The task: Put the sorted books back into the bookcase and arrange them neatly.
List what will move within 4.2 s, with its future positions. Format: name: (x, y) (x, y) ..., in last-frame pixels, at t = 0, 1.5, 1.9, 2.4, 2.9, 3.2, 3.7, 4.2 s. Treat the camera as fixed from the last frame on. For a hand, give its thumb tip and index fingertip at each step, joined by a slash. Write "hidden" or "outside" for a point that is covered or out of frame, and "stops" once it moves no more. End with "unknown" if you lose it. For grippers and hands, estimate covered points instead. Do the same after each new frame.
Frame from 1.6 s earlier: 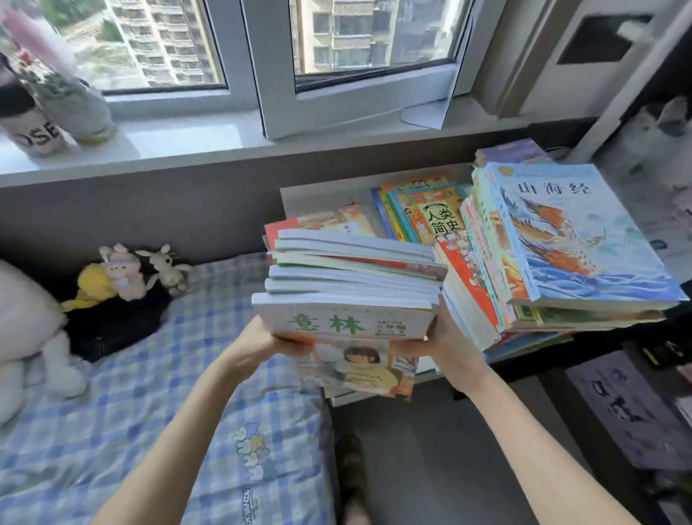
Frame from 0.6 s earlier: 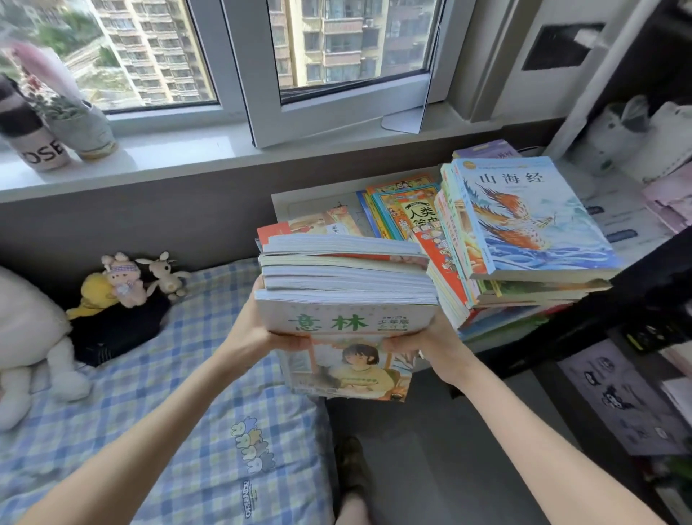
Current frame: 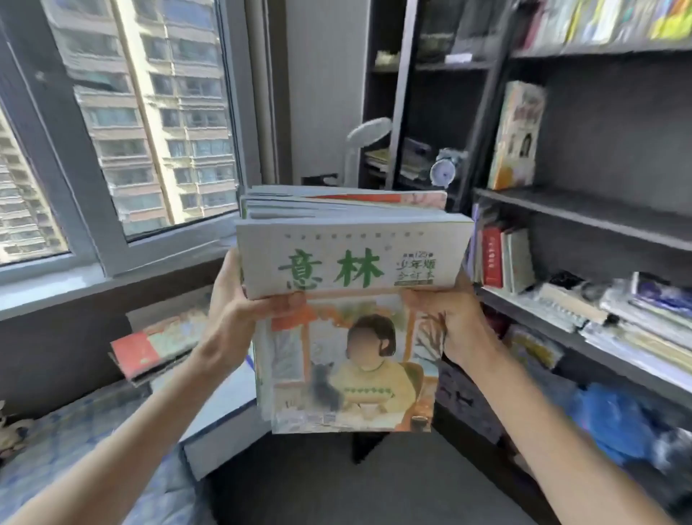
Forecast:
stack of Yilin magazines: (351, 314) (590, 146) (558, 150) (544, 152) (538, 147) (536, 144) (523, 147) (521, 149)
blue-titled Yilin magazine pair: hidden hidden hidden (527, 118) (527, 116) (524, 116) (510, 134) (506, 138)
green-titled Yilin magazine with girl and cat: (353, 327) (593, 150) (565, 150) (558, 152) (551, 149) (547, 145) (537, 147) (536, 149)
left hand: (299, 310)/(278, 256) (575, 131)/(547, 114) (560, 133)/(537, 119) (550, 145)/(528, 126) (551, 144)/(521, 127) (548, 139)/(515, 126) (503, 146)/(503, 128) (498, 163)/(500, 145)
right hand: (396, 305)/(391, 251) (618, 134)/(620, 116) (589, 130)/(573, 131) (534, 174)/(569, 141) (524, 171)/(556, 142) (521, 169)/(550, 133) (518, 177)/(535, 149) (519, 175)/(536, 146)

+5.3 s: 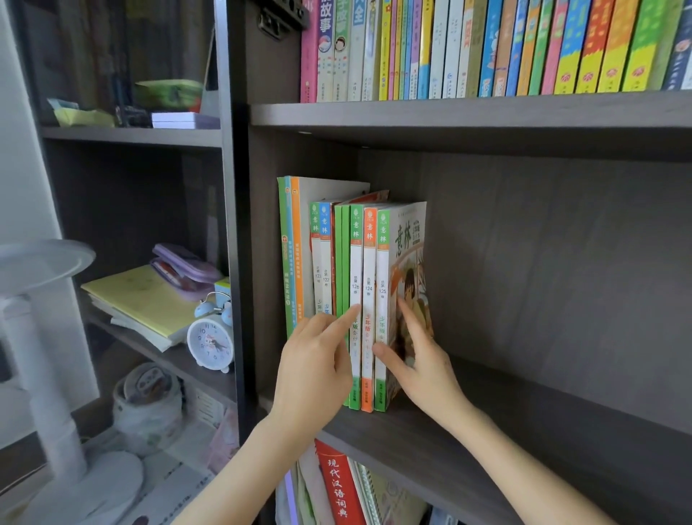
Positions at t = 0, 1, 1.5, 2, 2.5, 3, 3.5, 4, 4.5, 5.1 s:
stack of Yilin magazines: (368, 303) (372, 295) (375, 294) (370, 298) (367, 301) (380, 302) (385, 303) (386, 312) (375, 316) (375, 316)
blue-titled Yilin magazine pair: (322, 287) (322, 287) (322, 287) (322, 287) (323, 291) (332, 283) (334, 304) (310, 354) outside hidden
left hand: (342, 342)/(356, 305) (365, 324)/(359, 322) (366, 297)/(354, 314) (363, 303)/(349, 317) (326, 309)/(323, 300) (339, 302)/(319, 284) (342, 302)/(319, 280) (282, 316)/(252, 273) (199, 493)/outside outside
right hand: (370, 344)/(393, 290) (366, 332)/(403, 275) (373, 331)/(404, 283) (377, 337)/(401, 278) (344, 314)/(389, 260) (343, 299)/(405, 258) (347, 304)/(404, 254) (353, 338)/(390, 271) (251, 372)/(278, 340) unknown

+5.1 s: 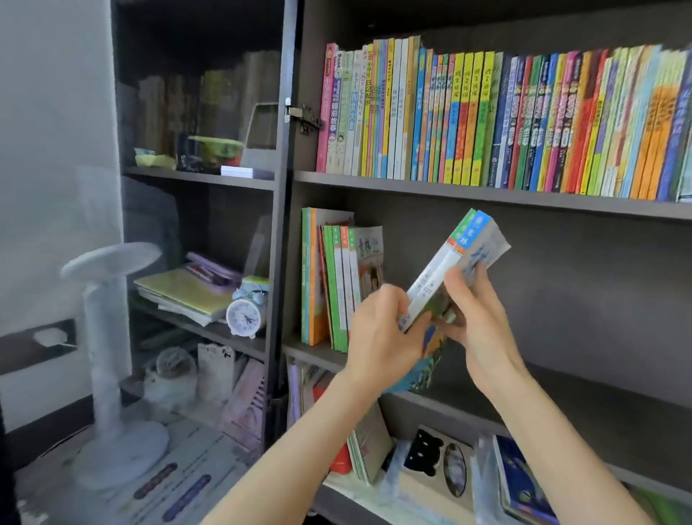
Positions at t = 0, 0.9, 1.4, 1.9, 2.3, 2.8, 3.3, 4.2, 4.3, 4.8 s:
stack of Yilin magazines: (351, 281) (351, 281) (365, 283) (365, 282) (365, 284) (375, 286) (378, 287) (359, 286) (361, 287) (415, 295)
blue-titled Yilin magazine pair: (443, 298) (394, 282) (377, 289) (388, 293) (393, 293) (391, 294) (377, 294) (370, 292) (371, 293) (427, 302)
green-titled Yilin magazine with girl and cat: (367, 279) (367, 279) (359, 285) (367, 278) (377, 280) (364, 288) (341, 288) (303, 284) (306, 288) (362, 289)
left hand: (424, 316)/(401, 310) (387, 284)/(368, 286) (340, 291)/(344, 280) (364, 298)/(356, 280) (373, 292)/(369, 285) (356, 288)/(349, 291) (314, 290)/(307, 294) (277, 279)/(274, 278) (281, 283)/(277, 282) (342, 290)/(340, 299)
right hand: (446, 271)/(460, 249) (359, 336)/(389, 280) (350, 322)/(373, 282) (370, 321)/(384, 298) (375, 317)/(387, 294) (377, 313)/(387, 298) (357, 295)/(374, 295) (347, 290)/(369, 272) (353, 289)/(377, 266) (403, 297)/(428, 294)

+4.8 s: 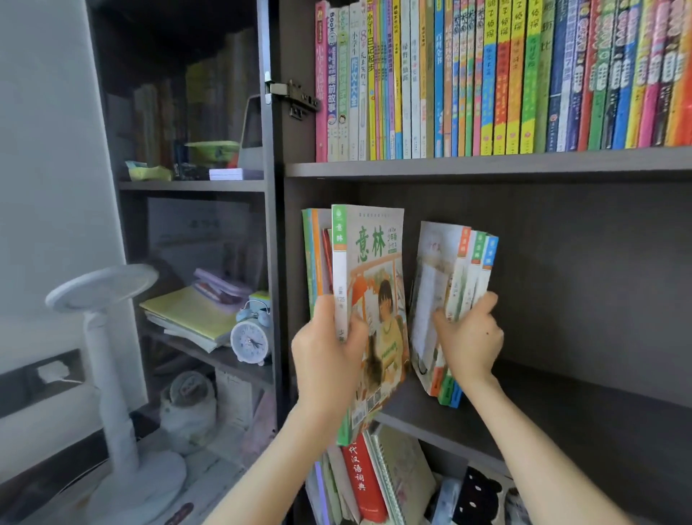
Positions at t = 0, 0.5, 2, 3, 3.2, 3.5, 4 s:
stack of Yilin magazines: (452, 312) (444, 311) (395, 306) (385, 296) (381, 297) (378, 302) (382, 303)
blue-titled Yilin magazine pair: (468, 316) (458, 317) (427, 311) (408, 304) (402, 304) stops
green-titled Yilin magazine with girl and cat: (370, 319) (385, 299) (398, 309) (373, 301) (372, 300) (359, 305) (356, 305)
left hand: (351, 313)/(346, 328) (380, 285)/(374, 289) (361, 279)/(359, 285) (386, 260)/(362, 248) (383, 263)/(361, 248) (398, 292)/(331, 255) (392, 300)/(331, 250)
right hand: (437, 311)/(469, 305) (429, 311)/(461, 309) (396, 323)/(419, 313) (361, 329)/(392, 306) (366, 333)/(389, 312) (385, 357)/(400, 303) (383, 392)/(399, 315)

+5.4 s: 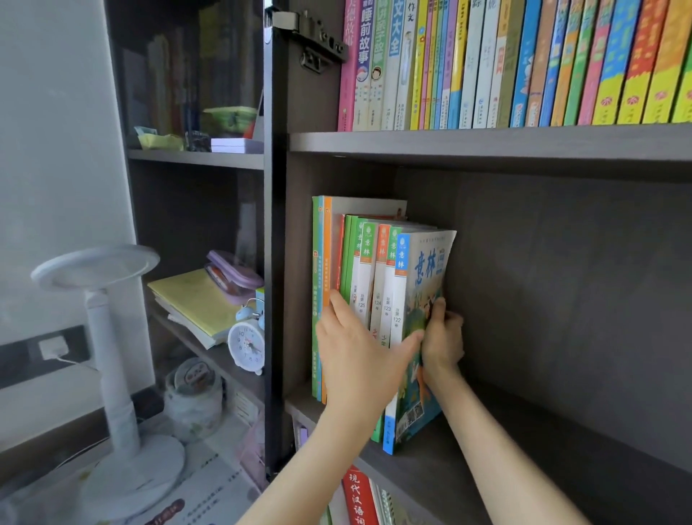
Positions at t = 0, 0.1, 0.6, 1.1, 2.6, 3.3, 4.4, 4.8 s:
stack of Yilin magazines: (391, 325) (394, 326) (408, 343) (443, 359) (519, 380) (517, 383) (407, 319) (397, 317)
blue-titled Yilin magazine pair: (417, 336) (419, 335) (421, 349) (453, 364) (519, 388) (516, 390) (433, 325) (423, 323)
green-titled Yilin magazine with girl and cat: (361, 319) (364, 319) (343, 331) hidden hidden hidden (368, 309) (369, 310)
left hand: (422, 327)/(332, 279) (423, 324)/(332, 276) (401, 349)/(346, 270) (413, 373)/(390, 289) (451, 336)/(448, 258) (468, 327)/(413, 250) (421, 299)/(337, 262) (421, 297)/(334, 260)
right hand: (442, 296)/(436, 310) (442, 292)/(435, 307) (450, 290)/(436, 287) (527, 278)/(498, 292) (631, 371)/(578, 299) (627, 379)/(566, 323) (442, 297)/(468, 272) (365, 385)/(423, 320)

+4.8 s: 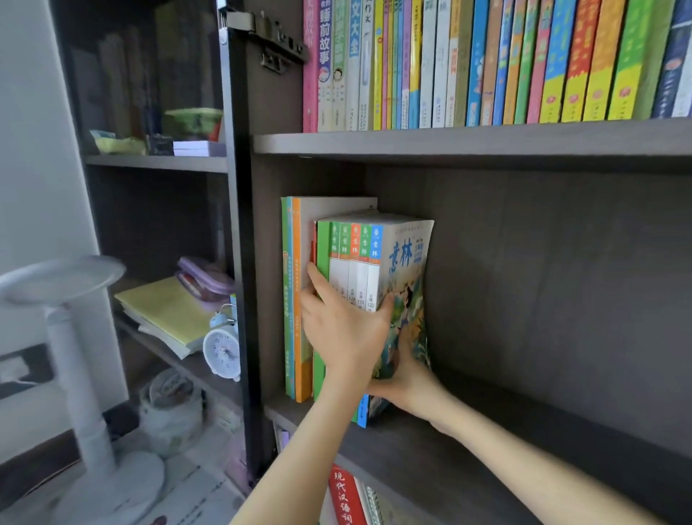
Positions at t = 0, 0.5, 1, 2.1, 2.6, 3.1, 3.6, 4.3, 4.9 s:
stack of Yilin magazines: (370, 314) (362, 318) (366, 313) (369, 329) (291, 438) hidden hidden hidden hidden
blue-titled Yilin magazine pair: (396, 318) (391, 318) (393, 315) (395, 332) (328, 443) hidden hidden hidden hidden
green-titled Yilin magazine with girl and cat: (342, 308) (340, 316) (339, 313) (335, 331) (245, 433) hidden hidden hidden hidden
left hand: (394, 293)/(307, 261) (325, 369)/(316, 372) (324, 376)/(320, 373) (337, 358)/(323, 388) outside unknown
right hand: (344, 383)/(399, 315) (336, 388)/(399, 314) (333, 388)/(398, 310) (362, 337)/(403, 285) outside unknown

